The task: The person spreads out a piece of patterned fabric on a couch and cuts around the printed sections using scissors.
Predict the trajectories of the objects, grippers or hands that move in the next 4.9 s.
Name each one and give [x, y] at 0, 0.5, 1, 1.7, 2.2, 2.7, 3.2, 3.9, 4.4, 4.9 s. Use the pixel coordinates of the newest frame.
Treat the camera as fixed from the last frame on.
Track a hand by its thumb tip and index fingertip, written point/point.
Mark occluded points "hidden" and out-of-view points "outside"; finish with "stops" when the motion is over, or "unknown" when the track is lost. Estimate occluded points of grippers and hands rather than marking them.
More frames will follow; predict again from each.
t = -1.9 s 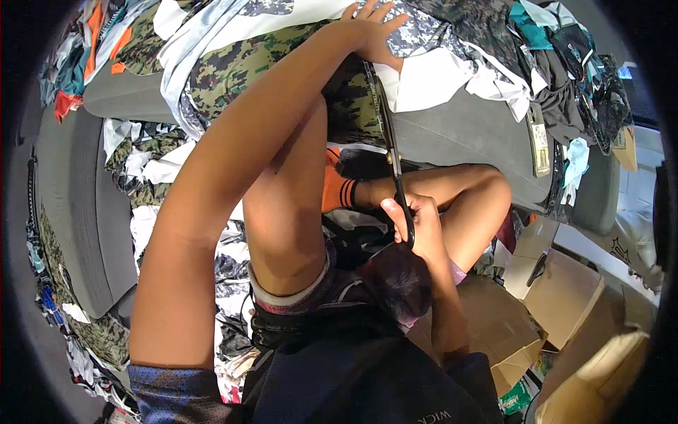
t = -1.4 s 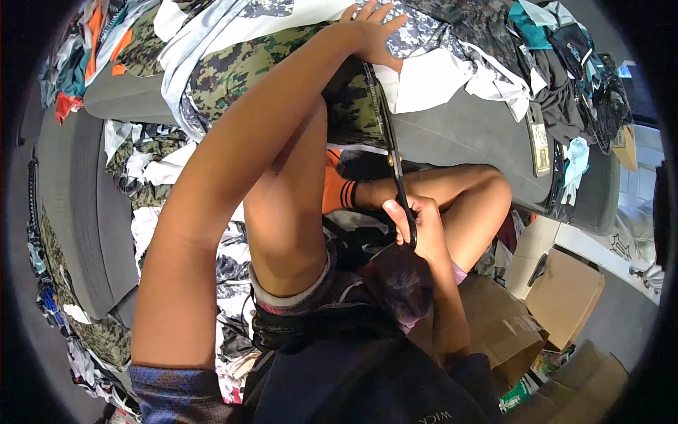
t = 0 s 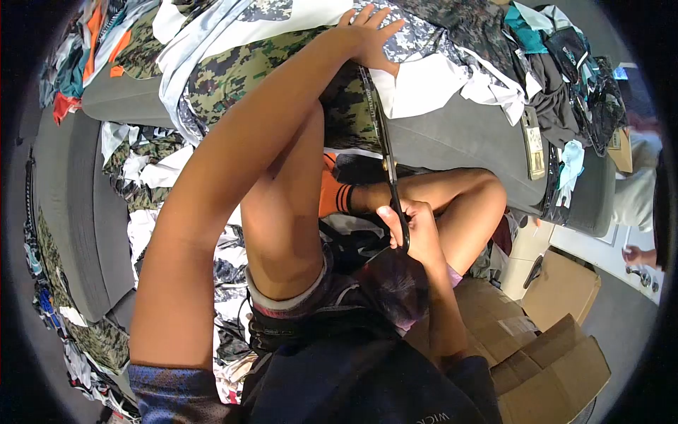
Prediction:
large black scissors: [389, 164] [389, 149] [388, 147] [390, 145] [390, 146] [390, 146] [459, 117] [453, 72] stops
phone with banknote-pattern case: [534, 144] [534, 144] [534, 144] [534, 144] [534, 144] [534, 144] [534, 144] [538, 136] [552, 148] [554, 142]
green camouflage printed fabric: [334, 104] [327, 87] [328, 89] [329, 93] [330, 93] [329, 93] [326, 87] [330, 96] [326, 86] [325, 85]
right hand: [383, 211]/[394, 231] [379, 190]/[397, 215] [379, 184]/[397, 213] [382, 183]/[399, 212] unknown

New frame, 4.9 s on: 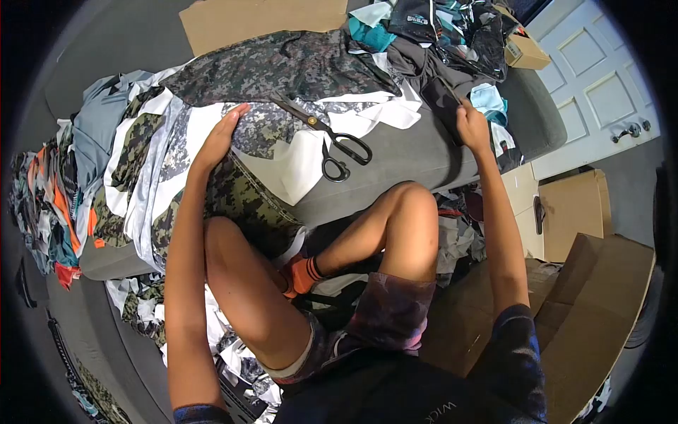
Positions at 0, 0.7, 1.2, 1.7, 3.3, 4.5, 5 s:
phone with banknote-pattern case: [447, 110] [446, 112] [446, 112] [446, 113] [445, 108] [444, 105] [424, 108]
right hand: [456, 108]/[460, 106] [463, 106]/[459, 104] [464, 105]/[458, 101] [463, 105]/[458, 101] [458, 114]/[457, 93] [459, 120]/[456, 91] [434, 125]/[432, 104]

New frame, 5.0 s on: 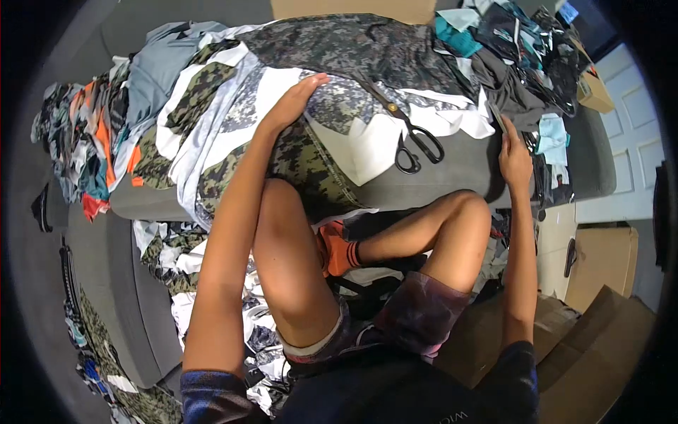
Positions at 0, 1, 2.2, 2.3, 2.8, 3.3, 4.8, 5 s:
large black scissors: [398, 114] [416, 140] [366, 218] [361, 204] [352, 190] stops
phone with banknote-pattern case: [499, 123] [501, 139] stops
left hand: [315, 79]/[326, 78] [269, 105]/[268, 96] [325, 106]/[301, 76] [323, 108]/[300, 74] [318, 108]/[300, 72] unknown
right hand: [505, 142]/[506, 121] [416, 193]/[437, 181] [365, 263]/[377, 264] [360, 250]/[376, 255] [346, 220]/[365, 235] [342, 215]/[364, 231] stops

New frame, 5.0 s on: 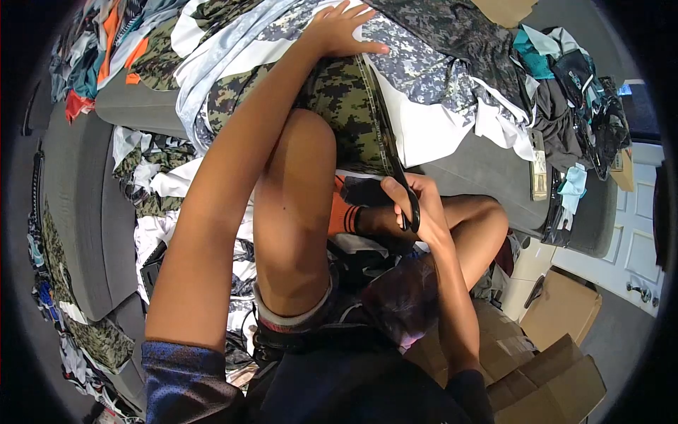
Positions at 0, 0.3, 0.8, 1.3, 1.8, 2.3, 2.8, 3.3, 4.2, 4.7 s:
large black scissors: [391, 155] [390, 155] [392, 154] [390, 154] [392, 155] [393, 157] [390, 139] [386, 128] [386, 130] [389, 134]
right hand: [385, 180]/[397, 206] [386, 181]/[399, 207] [387, 181]/[399, 207] [385, 180]/[398, 206] [385, 181]/[400, 211] [385, 183]/[403, 214] [390, 168]/[397, 199] [380, 152]/[396, 184] [381, 154]/[400, 188] [388, 157]/[399, 190]

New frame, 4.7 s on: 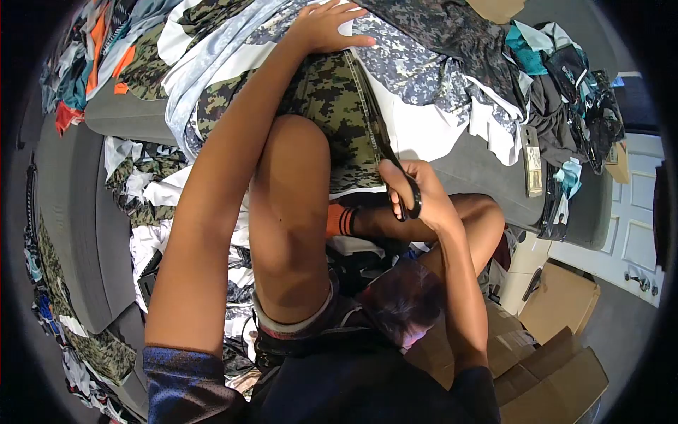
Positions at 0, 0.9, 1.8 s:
large black scissors: [383, 138] [376, 119] [376, 118]
right hand: [383, 162]/[395, 194] [372, 137]/[392, 177] [375, 141]/[396, 179]

